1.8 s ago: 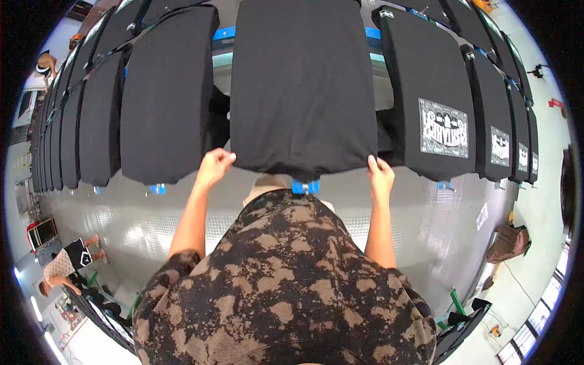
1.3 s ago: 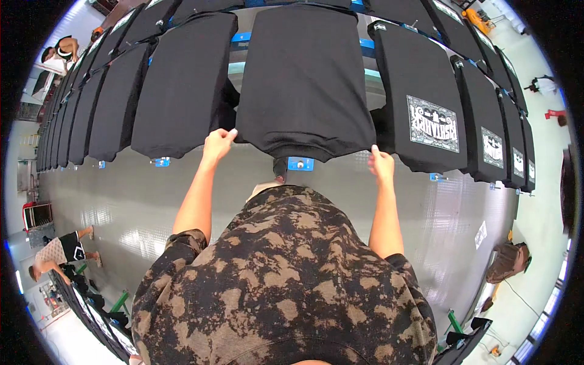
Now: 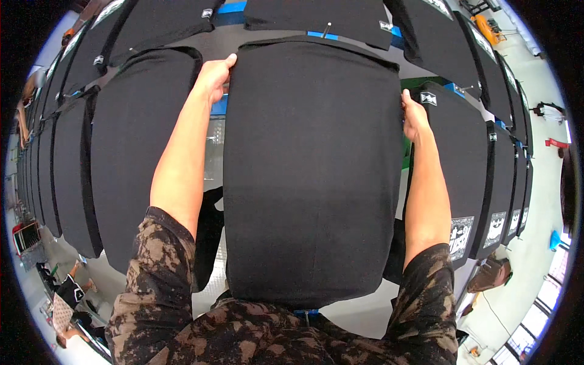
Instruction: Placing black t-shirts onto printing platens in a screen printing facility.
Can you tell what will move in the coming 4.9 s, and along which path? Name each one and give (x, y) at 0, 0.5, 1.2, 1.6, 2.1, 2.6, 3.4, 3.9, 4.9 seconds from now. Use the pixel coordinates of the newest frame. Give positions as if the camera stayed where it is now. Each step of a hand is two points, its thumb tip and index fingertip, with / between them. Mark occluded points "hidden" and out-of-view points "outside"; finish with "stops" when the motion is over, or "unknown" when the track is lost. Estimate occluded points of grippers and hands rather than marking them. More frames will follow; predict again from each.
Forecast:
plain black t-shirt: (312, 169) (308, 165) (309, 159) (308, 149) (308, 157) (309, 153) (312, 173) (313, 163) (313, 164)
left hand: (235, 55)/(236, 64) (235, 45)/(234, 51) (228, 243)/(221, 240) (224, 223)/(222, 228) (218, 228)/(219, 232) (230, 232)/(237, 229) (291, 264)/(294, 255) (282, 250)/(291, 240) (288, 256)/(297, 243)
right hand: (403, 91)/(395, 96) (403, 84)/(402, 90) (369, 246)/(374, 240) (373, 226)/(373, 227) (376, 235)/(375, 235) (371, 236)/(366, 231) (310, 259)/(314, 254) (312, 249)/(314, 242) (308, 254)/(307, 247)

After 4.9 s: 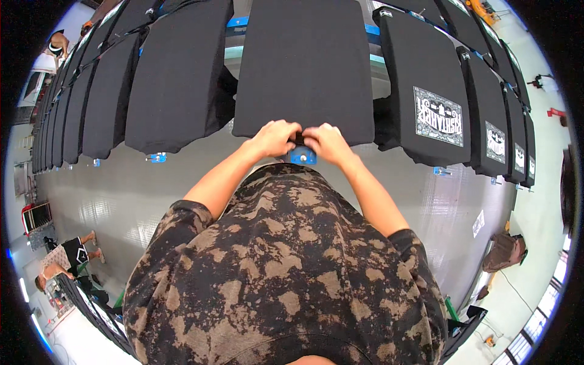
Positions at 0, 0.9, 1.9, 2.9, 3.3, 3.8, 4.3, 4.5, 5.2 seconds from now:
left hand: (290, 146)/(298, 132) (249, 125)/(238, 120) (235, 130)/(237, 140) (308, 116)/(313, 99) (323, 18)/(319, 6) (318, 15)/(311, 2) (286, 83)/(275, 64) (275, 134)/(263, 112) (317, 104)/(308, 83)
right hand: (308, 140)/(307, 135) (372, 141)/(373, 139) (373, 138)/(374, 139) (376, 51)/(377, 52) (363, 9)/(361, 11) (334, 26)/(347, 17) (335, 91)/(349, 77) (337, 127)/(350, 110) (319, 148)/(323, 124)

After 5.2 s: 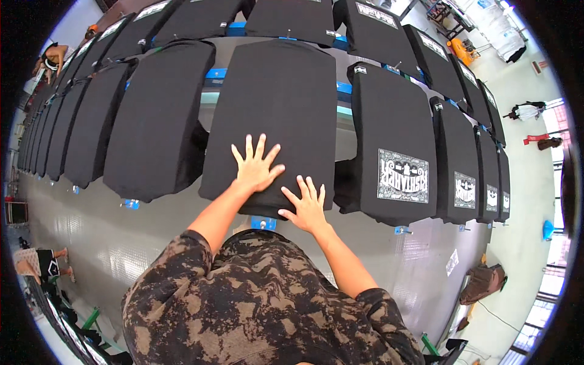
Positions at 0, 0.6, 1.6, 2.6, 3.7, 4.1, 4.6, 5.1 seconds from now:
plain black t-shirt: (274, 117) (290, 127) (277, 122) (273, 124) (271, 115) stops
left hand: (282, 166)/(276, 144) (301, 58)/(291, 46) (257, 213)/(262, 196) (250, 220)/(254, 214) (320, 84)/(312, 70) (290, 125)/(275, 109) (302, 192)/(283, 186) (343, 191)/(330, 191)
right hand: (282, 209)/(288, 186) (298, 185)/(306, 169) (269, 215)/(269, 208) (278, 222)/(271, 217) (303, 192)/(309, 177) (299, 189)/(300, 169) (431, 190)/(430, 190) (422, 195)/(420, 199)

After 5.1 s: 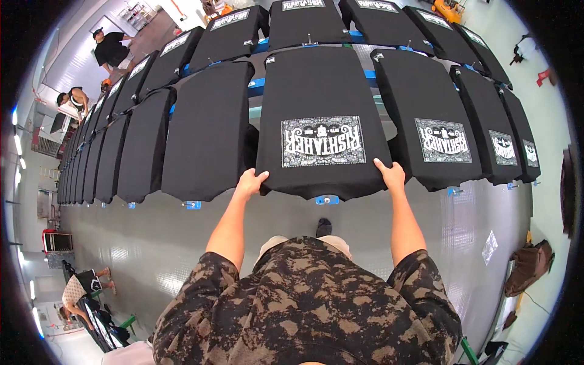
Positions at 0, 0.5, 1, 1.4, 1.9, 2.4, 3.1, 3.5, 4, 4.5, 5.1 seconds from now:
black t-shirt with white print: (320, 114) (319, 157) (225, 280) (313, 258) (418, 251) (414, 286) (417, 257) (421, 248) (422, 279) (426, 297) (427, 275)
left hand: (268, 172)/(262, 176) (269, 233)/(265, 231) (108, 294)/(99, 281) (186, 282)/(181, 275) (305, 211)/(296, 186) (331, 178)/(323, 157) (329, 184)/(325, 165) (328, 182)/(323, 173) (319, 163)/(317, 161) (296, 178)/(291, 176) (257, 229)/(257, 233)
right hand: (377, 160)/(385, 166) (364, 221)/(360, 223) (340, 233)/(335, 226) (362, 239)/(356, 230) (427, 276)/(425, 262) (438, 292)/(439, 280) (444, 277)/(443, 264) (451, 272)/(450, 258) (443, 299)/(444, 287) (445, 303)/(445, 293) (451, 290)/(450, 278)

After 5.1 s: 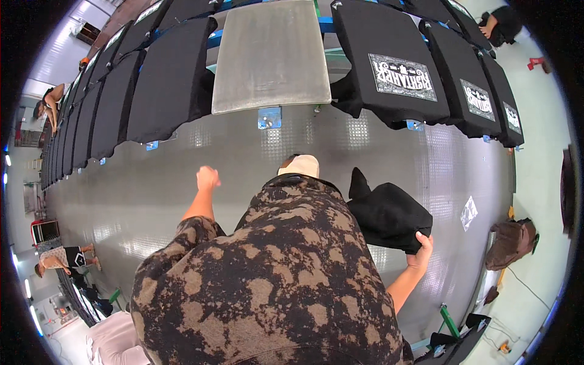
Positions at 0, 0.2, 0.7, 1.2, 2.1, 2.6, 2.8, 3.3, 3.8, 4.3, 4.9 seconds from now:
black t-shirt with white print: (389, 215) (391, 208) (397, 196) (392, 204) (390, 199) (385, 198) (384, 203) (389, 223) (372, 202) (367, 188) (380, 214)
left hand: (213, 170)/(213, 174) (211, 121)/(209, 122) (300, 63)/(293, 52) (300, 69)/(291, 59) (296, 70)/(290, 61) (285, 63)/(285, 62) (289, 63)/(288, 62) (264, 71)/(262, 72) (188, 169)/(186, 165) (257, 90)/(254, 89) (300, 77)/(294, 69)
right hand: (418, 235)/(417, 222) (423, 231)/(423, 217) (429, 218)/(430, 205) (421, 231)/(422, 220) (422, 219)/(423, 206) (418, 229)/(419, 216) (418, 233)/(420, 221) (416, 239)/(418, 229) (391, 198)/(388, 189) (398, 207)/(396, 196) (406, 232)/(407, 222)

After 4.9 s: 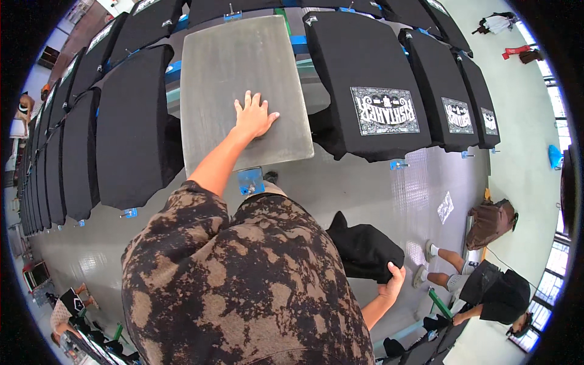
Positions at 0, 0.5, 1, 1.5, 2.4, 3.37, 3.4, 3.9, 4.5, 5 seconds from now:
black t-shirt with white print: (365, 250) (366, 241) (364, 233) (347, 243) (208, 325) (155, 318) (154, 317) (194, 313) (197, 295) (198, 308)
left hand: (273, 113)/(265, 102) (260, 109)/(259, 108) (244, 112)/(239, 112) (197, 222)/(192, 204) (190, 329)/(189, 309) (108, 338)/(104, 344) (108, 337)/(102, 341) (162, 297)/(154, 290) (136, 297)/(130, 293) (130, 300)/(124, 297)
right hand: (390, 265)/(390, 254) (394, 261)/(395, 249) (391, 260)/(391, 248) (354, 232)/(350, 225) (261, 245)/(257, 221) (187, 272)/(187, 261) (187, 267)/(188, 257) (186, 320)/(188, 304) (294, 235)/(291, 230) (299, 272)/(303, 261)

